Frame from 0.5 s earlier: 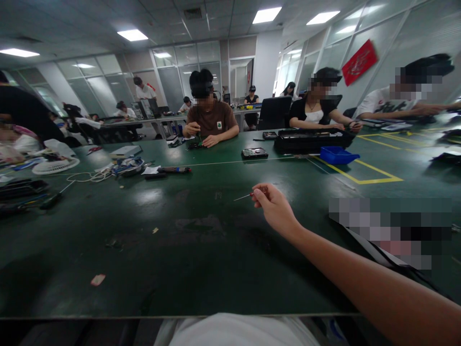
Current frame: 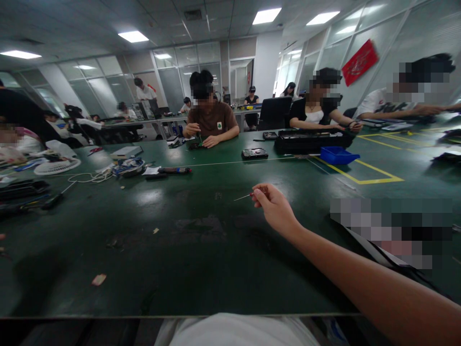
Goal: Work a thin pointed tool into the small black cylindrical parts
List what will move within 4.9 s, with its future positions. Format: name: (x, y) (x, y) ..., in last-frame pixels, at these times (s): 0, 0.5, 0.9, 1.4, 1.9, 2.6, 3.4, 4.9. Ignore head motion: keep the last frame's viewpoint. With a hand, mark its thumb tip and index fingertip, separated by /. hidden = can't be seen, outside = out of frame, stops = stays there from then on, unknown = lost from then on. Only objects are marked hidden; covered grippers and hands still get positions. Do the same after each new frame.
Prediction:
thin screwdriver with red handle: (250, 195) (252, 194) (254, 192) (253, 198) (248, 198) (246, 201) (247, 204) (251, 198)
black cylindrical part with silver rim: hidden hidden (210, 192) (224, 208) (225, 205) (224, 205) (225, 206) (228, 206)
right hand: (255, 190)/(253, 191) (257, 189)/(254, 190) (258, 189)/(255, 188) (260, 190)/(256, 191) (253, 194)/(250, 193) (250, 202)/(246, 200) (251, 201)/(245, 191) (256, 191)/(254, 193)

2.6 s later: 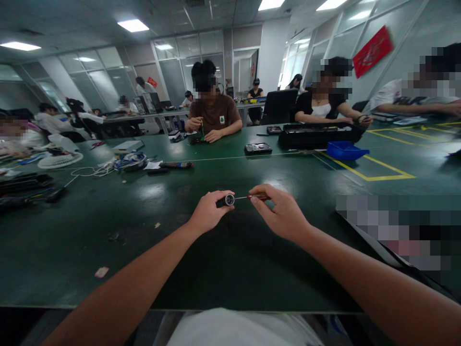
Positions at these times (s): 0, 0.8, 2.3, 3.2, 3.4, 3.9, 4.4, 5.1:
thin screwdriver with red handle: (249, 197) (250, 200) (254, 194) (249, 198) (249, 198) (251, 199) (250, 199) (258, 191)
right hand: (253, 197)/(248, 195) (254, 197)/(248, 186) (260, 187)/(257, 188) (252, 194)/(256, 197) (253, 198)/(251, 197) (257, 193)/(249, 190) (255, 195)/(249, 187) (266, 179)/(263, 185)

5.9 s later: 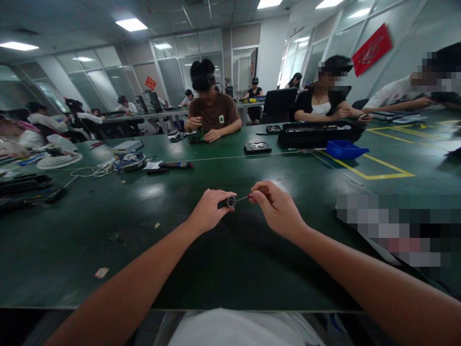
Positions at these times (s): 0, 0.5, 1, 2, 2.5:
black cylindrical part with silver rim: (228, 202) (229, 204) (228, 204) (214, 188) (228, 200)
left hand: (233, 207)/(237, 196) (233, 209)/(238, 196) (233, 210)/(237, 197) (223, 189)/(221, 183) (234, 207)/(234, 202)

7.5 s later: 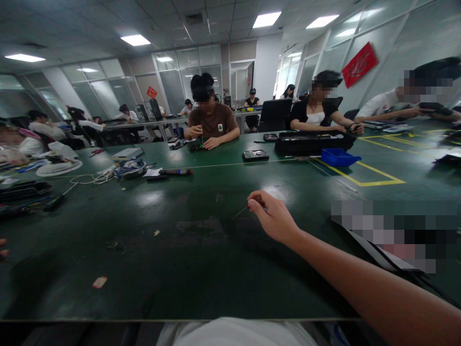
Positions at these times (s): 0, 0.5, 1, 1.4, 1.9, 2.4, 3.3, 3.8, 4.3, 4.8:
black cylindrical part with silver rim: hidden hidden (81, 208) (190, 184) (225, 207) (225, 208) (226, 210) stops
right hand: (250, 201)/(248, 203) (250, 201)/(248, 203) (250, 202)/(248, 204) (248, 202)/(249, 205) (259, 198)/(255, 192) (248, 204)/(253, 207) (251, 200)/(248, 206) (251, 199)/(247, 203) (251, 200)/(245, 197) (250, 203)/(245, 198)

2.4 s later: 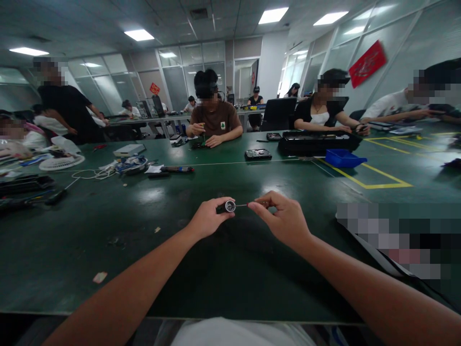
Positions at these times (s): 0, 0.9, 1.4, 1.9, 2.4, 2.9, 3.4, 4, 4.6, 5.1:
thin screwdriver with red handle: (247, 205) (250, 206) (251, 206) (250, 206) (248, 207) (250, 206) (255, 199) (250, 204) (248, 205) (253, 201)
right hand: (251, 204)/(256, 206) (254, 200)/(250, 205) (254, 199)/(249, 202) (254, 200)/(248, 196) (253, 202)/(248, 197) (254, 205)/(253, 201) (262, 189)/(259, 195) (254, 200)/(252, 202) (252, 202)/(250, 203) (257, 196)/(255, 199)

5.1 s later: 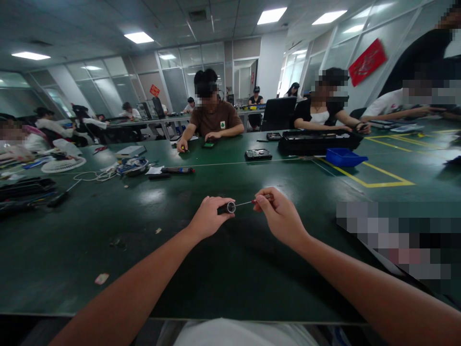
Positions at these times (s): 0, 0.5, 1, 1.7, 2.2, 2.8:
black cylindrical part with silver rim: (228, 208) (228, 208) (228, 209) (228, 210) (225, 204) (235, 219)
left hand: (234, 214)/(236, 203) (234, 215)/(236, 203) (233, 215)/(236, 204) (232, 217)/(236, 205) (233, 210)/(232, 200) (245, 223)/(244, 217)

